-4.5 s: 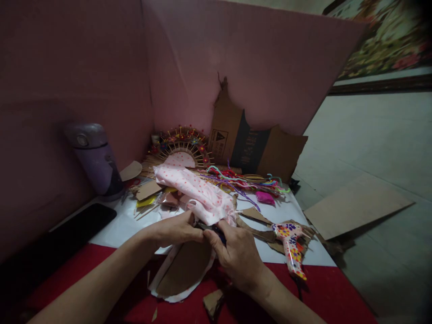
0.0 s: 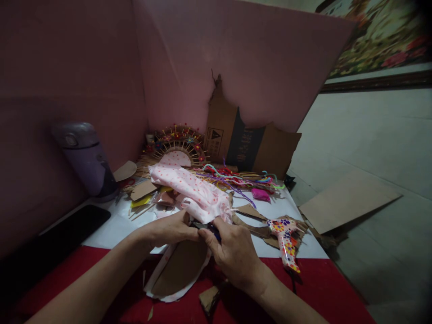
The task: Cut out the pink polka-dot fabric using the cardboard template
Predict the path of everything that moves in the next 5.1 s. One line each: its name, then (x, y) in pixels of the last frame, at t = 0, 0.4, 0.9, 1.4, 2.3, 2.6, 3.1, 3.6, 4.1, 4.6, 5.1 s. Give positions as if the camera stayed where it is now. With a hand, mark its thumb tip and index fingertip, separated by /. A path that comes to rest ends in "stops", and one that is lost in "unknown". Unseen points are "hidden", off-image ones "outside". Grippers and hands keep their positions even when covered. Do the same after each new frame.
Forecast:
semicircular cardboard template with pink fabric backing: (180, 265) (180, 265) (181, 263) (178, 261) (175, 264) (175, 264) (174, 263) (172, 266) (171, 267) (170, 269) (168, 270)
small black thread snips: (207, 229) (207, 228) (212, 221) (211, 217) (208, 219) (207, 218) (208, 218) (206, 219) stops
left hand: (209, 238)/(217, 215) (210, 238)/(218, 216) (201, 237)/(206, 233) (198, 233)/(201, 227) (197, 238)/(202, 233) (196, 239)/(203, 233) (196, 237)/(198, 232) (195, 243)/(199, 238) (194, 244)/(200, 238) (194, 251)/(204, 242) (191, 251)/(198, 244)
right hand: (204, 229)/(211, 232) (203, 229)/(209, 233) (210, 215)/(216, 239) (212, 212)/(215, 235) (208, 217)/(217, 238) (208, 216)/(218, 235) (209, 214)/(217, 234) (208, 218)/(218, 236) (208, 218)/(218, 237) (207, 220)/(216, 238) (206, 222)/(215, 239)

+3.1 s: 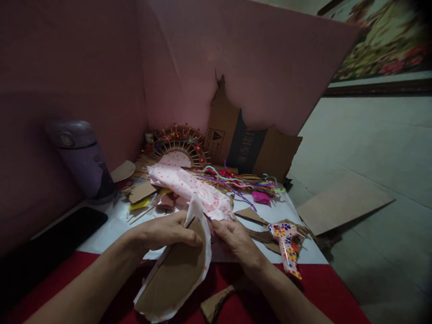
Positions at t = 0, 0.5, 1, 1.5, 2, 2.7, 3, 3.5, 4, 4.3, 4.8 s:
semicircular cardboard template with pink fabric backing: (176, 272) (174, 275) (173, 276) (172, 278) (170, 280) (168, 286) (168, 287) stops
small black thread snips: (211, 223) (209, 225) (209, 225) (208, 227) (208, 228) (206, 235) (207, 233) (205, 237) stops
left hand: (199, 244)/(201, 238) (198, 250)/(202, 245) (197, 251)/(202, 244) (197, 259)/(206, 249) (194, 259)/(201, 250) (195, 274)/(201, 266) (194, 273)/(198, 268) (192, 277)/(193, 271) (192, 279)/(193, 270) (191, 281)/(195, 273) (193, 280)/(192, 276)
right hand: (213, 220)/(220, 241) (211, 224)/(221, 242) (211, 224)/(221, 244) (211, 226)/(219, 245) (209, 228)/(218, 245) (208, 235)/(218, 249) (209, 233)/(219, 249) (206, 241)/(217, 252) (205, 240)/(214, 252) (205, 241)/(215, 252) (206, 237)/(218, 253)

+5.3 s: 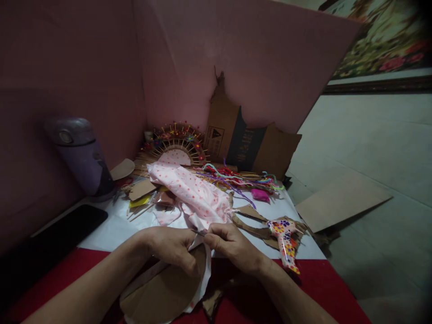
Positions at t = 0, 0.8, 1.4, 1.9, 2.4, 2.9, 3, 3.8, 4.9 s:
left hand: (192, 275)/(195, 275) (194, 276)/(196, 274) (194, 274)/(198, 273) (194, 273)/(200, 266) (197, 268)/(202, 263) (196, 267)/(201, 264) (197, 267)/(202, 264) (200, 266)/(203, 263) (204, 265)/(210, 263)

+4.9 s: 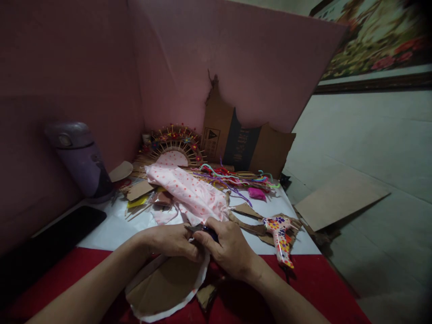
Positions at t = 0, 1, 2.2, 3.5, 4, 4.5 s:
left hand: (198, 260)/(205, 259) (198, 259)/(204, 259) (197, 260)/(203, 260) (196, 257)/(198, 260) (197, 258)/(195, 260) (200, 261)/(200, 257)

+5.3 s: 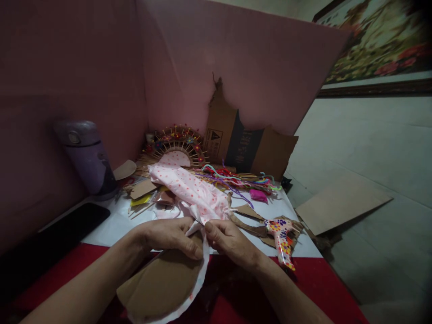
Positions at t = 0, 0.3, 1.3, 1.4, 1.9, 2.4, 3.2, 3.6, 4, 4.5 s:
semicircular cardboard template with pink fabric backing: (165, 279) (163, 281) (198, 231) (200, 224) (201, 207) (205, 202) (202, 198) (200, 197) (199, 198) (203, 201)
small black thread snips: (204, 227) (202, 227) (220, 211) (221, 211) (229, 206) (233, 200) (236, 204) (236, 199) (233, 210) (227, 204)
left hand: (198, 260)/(194, 253) (197, 264)/(193, 258) (201, 198)/(201, 200) (198, 194)/(199, 194) (193, 190)/(196, 185) (187, 184)/(198, 181) (188, 193)/(188, 185) (188, 192)/(189, 186) (187, 192)/(186, 185) (192, 195)/(193, 189)
right hand: (206, 223)/(211, 242) (205, 223)/(210, 243) (212, 215)/(212, 225) (210, 217)/(207, 219) (214, 214)/(215, 208) (219, 209)/(221, 204) (231, 197)/(230, 210) (225, 201)/(228, 207) (222, 207)/(224, 211) (218, 208)/(220, 203)

